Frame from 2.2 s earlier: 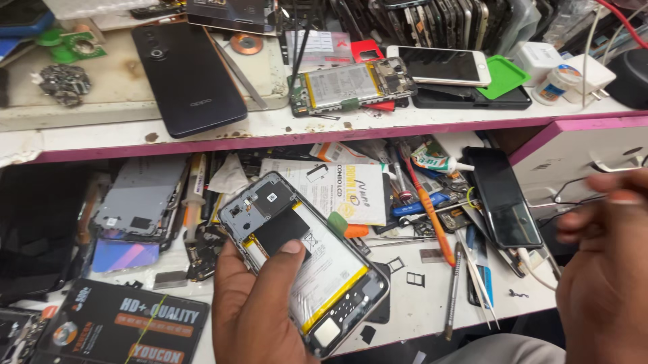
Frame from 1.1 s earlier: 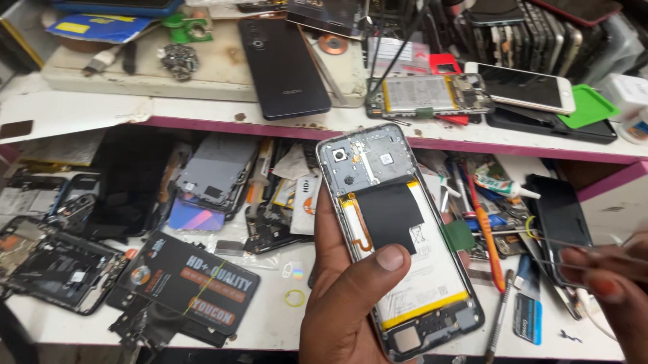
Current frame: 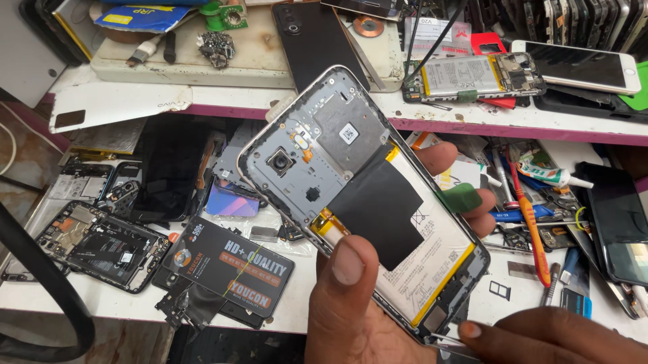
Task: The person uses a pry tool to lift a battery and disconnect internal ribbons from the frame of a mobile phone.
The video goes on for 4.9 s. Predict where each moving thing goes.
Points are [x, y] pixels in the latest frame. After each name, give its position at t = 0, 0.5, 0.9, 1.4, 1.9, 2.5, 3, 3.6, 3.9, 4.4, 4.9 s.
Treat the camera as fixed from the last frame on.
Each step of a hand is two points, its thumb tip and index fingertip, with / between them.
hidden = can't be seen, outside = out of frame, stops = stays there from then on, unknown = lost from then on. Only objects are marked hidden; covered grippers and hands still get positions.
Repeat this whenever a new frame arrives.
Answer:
opened smartphone with exposed battery: [370, 202] [366, 201] [356, 205] [323, 216] [310, 215] [323, 201] [336, 205] [407, 244] [398, 263] [397, 265] [394, 244]
metal tweezers: [461, 343] [433, 343] [427, 340] [416, 337] [429, 328] [452, 316] [477, 326] [533, 270] [531, 277] [527, 278] [516, 270]
left hand: [346, 232]/[413, 156] [371, 252]/[415, 169] [369, 249]/[400, 166] [371, 251]/[373, 171] [382, 248]/[330, 180] [423, 267]/[344, 156] [444, 273]/[376, 180] [492, 281]/[420, 181] [497, 277]/[401, 194] [489, 279]/[407, 197] [474, 270]/[402, 178]
right hand: outside/[471, 332] [467, 353]/[447, 308] [452, 241]/[416, 201] [386, 221]/[344, 173] [445, 334]/[435, 299] [468, 335]/[466, 302] [467, 325]/[484, 302] [527, 284]/[525, 264] [514, 286]/[521, 268] [499, 288]/[510, 271] [492, 275]/[504, 266]

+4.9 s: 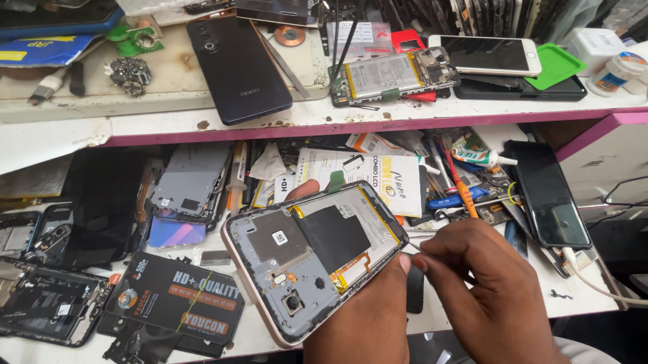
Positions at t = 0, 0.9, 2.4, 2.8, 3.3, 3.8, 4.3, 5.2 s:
opened smartphone with exposed battery: [319, 253] [317, 259] [334, 258] [333, 259] [331, 260] [329, 261] [335, 261] [356, 269]
metal tweezers: [430, 257] [437, 262] [439, 259] [442, 262] [442, 263] [436, 248] [424, 251] [428, 257]
left hand: [396, 263]/[317, 187] [402, 262]/[320, 193] [361, 243]/[325, 192] [394, 256]/[327, 193] [400, 265]/[315, 188] [392, 268]/[323, 187] [397, 275]/[339, 189] [369, 222]/[362, 195]
right hand: [422, 262]/[431, 251] [424, 265]/[434, 256] [426, 266]/[434, 249] [426, 265]/[431, 247] [426, 267]/[435, 251] [433, 258]/[432, 239] [440, 268]/[431, 253] [422, 270]/[433, 261]

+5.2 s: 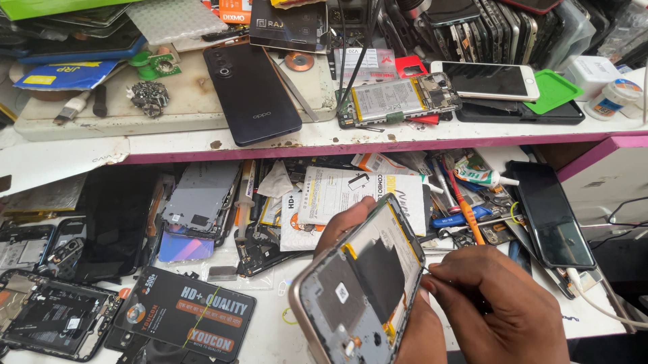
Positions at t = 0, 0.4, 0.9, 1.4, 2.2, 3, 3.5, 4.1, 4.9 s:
opened smartphone with exposed battery: [364, 285] [365, 285] [348, 283] [350, 281] [384, 285] [353, 275] [354, 279] [353, 280] [362, 285]
metal tweezers: [435, 274] [434, 275] [446, 284] [425, 280] [480, 271] [461, 249] [446, 280] [437, 280] [441, 276]
left hand: [378, 238]/[371, 213] [367, 213]/[390, 213] [379, 245]/[367, 212] [374, 255]/[349, 212] [443, 296]/[396, 221] [420, 289]/[354, 210] [416, 290]/[362, 208] [425, 278]/[362, 209] [380, 252]/[369, 201]
right hand: [430, 287]/[441, 278] [433, 286]/[438, 276] [431, 284]/[443, 267] [432, 282]/[435, 274] [456, 288]/[443, 251] [482, 277]/[457, 234] [460, 295]/[452, 276] [455, 296]/[448, 283] [442, 288]/[445, 277]

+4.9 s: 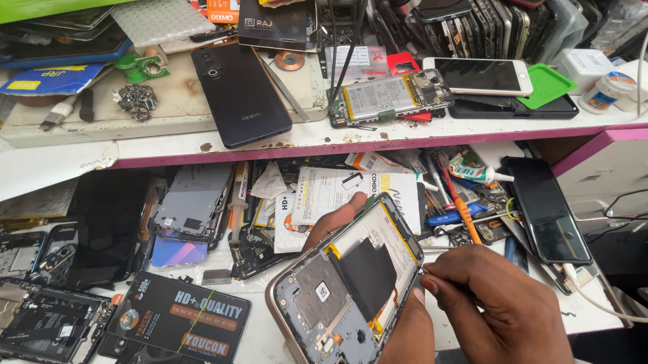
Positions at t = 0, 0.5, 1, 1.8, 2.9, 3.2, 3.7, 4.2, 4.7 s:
opened smartphone with exposed battery: [351, 285] [341, 281] [340, 281] [341, 281] [340, 282] [347, 280] [348, 284] [342, 286] [335, 278]
metal tweezers: [431, 273] [437, 275] [433, 275] [422, 268] [430, 267] [424, 270] [418, 271] [424, 271] [442, 258]
left hand: [369, 251]/[358, 200] [400, 277]/[337, 217] [385, 264]/[329, 199] [399, 274]/[336, 208] [406, 278]/[339, 206] [393, 270]/[353, 207] [371, 245]/[363, 207] [376, 260]/[343, 202] [403, 290]/[338, 209]
right hand: [432, 285]/[435, 274] [426, 282]/[435, 270] [424, 285]/[430, 266] [430, 280]/[430, 270] [435, 280]/[434, 262] [431, 288]/[429, 268] [436, 285]/[425, 268] [429, 284]/[431, 265] [446, 274]/[441, 249]

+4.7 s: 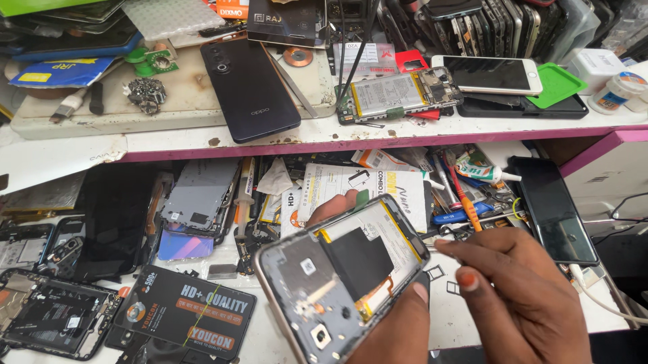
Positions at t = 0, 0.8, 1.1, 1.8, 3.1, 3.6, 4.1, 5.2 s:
opened smartphone with exposed battery: [344, 275] [353, 282] [353, 279] [348, 267] [376, 278] [393, 283] [380, 284] [355, 279]
metal tweezers: [452, 257] [473, 286] [466, 279] [476, 268] [422, 321] [422, 321] hidden [410, 326]
left hand: [413, 288]/[348, 207] [238, 264]/[351, 199] [226, 277]/[356, 194] [220, 292]/[334, 191] [335, 263]/[360, 197] [376, 268]/[384, 208] [351, 268]/[378, 203] [303, 271]/[324, 188]
right hand: [456, 273]/[451, 248] [458, 285]/[460, 268] [461, 277]/[460, 263] [453, 295]/[442, 243] [443, 329]/[440, 321] [452, 325]/[436, 320] [424, 356]/[420, 339] [416, 332]/[426, 312]

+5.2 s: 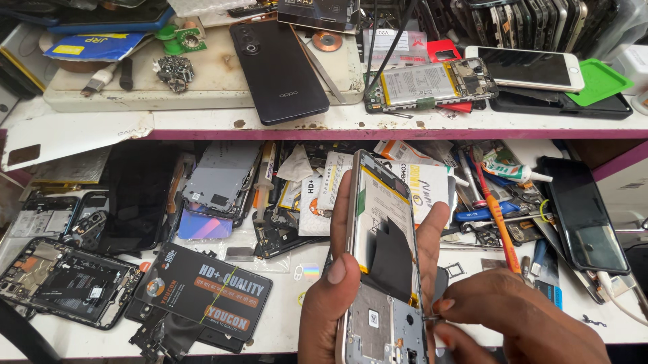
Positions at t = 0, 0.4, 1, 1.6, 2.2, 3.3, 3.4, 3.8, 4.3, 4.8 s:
opened smartphone with exposed battery: [385, 266] [386, 266] [388, 267] [386, 265] [397, 266] [401, 275] [401, 275] [397, 275] [384, 270] [383, 272]
metal tweezers: [433, 318] [430, 319] [436, 321] [434, 336] hidden hidden hidden hidden [429, 328] [425, 331]
left hand: [338, 252]/[353, 173] [341, 263]/[351, 175] [340, 263]/[353, 173] [339, 262]/[351, 171] [378, 247]/[378, 188] [373, 247]/[405, 203] [372, 247]/[403, 206] [365, 241]/[399, 203] [344, 252]/[353, 184] [343, 252]/[349, 181]
right hand: [438, 325]/[452, 306] [431, 330]/[438, 314] [434, 329]/[441, 306] [435, 332]/[438, 319] [449, 344]/[442, 320] [428, 359]/[422, 345] [427, 358]/[422, 347] [434, 348]/[431, 334] [430, 334]/[441, 319] [424, 338]/[434, 323]

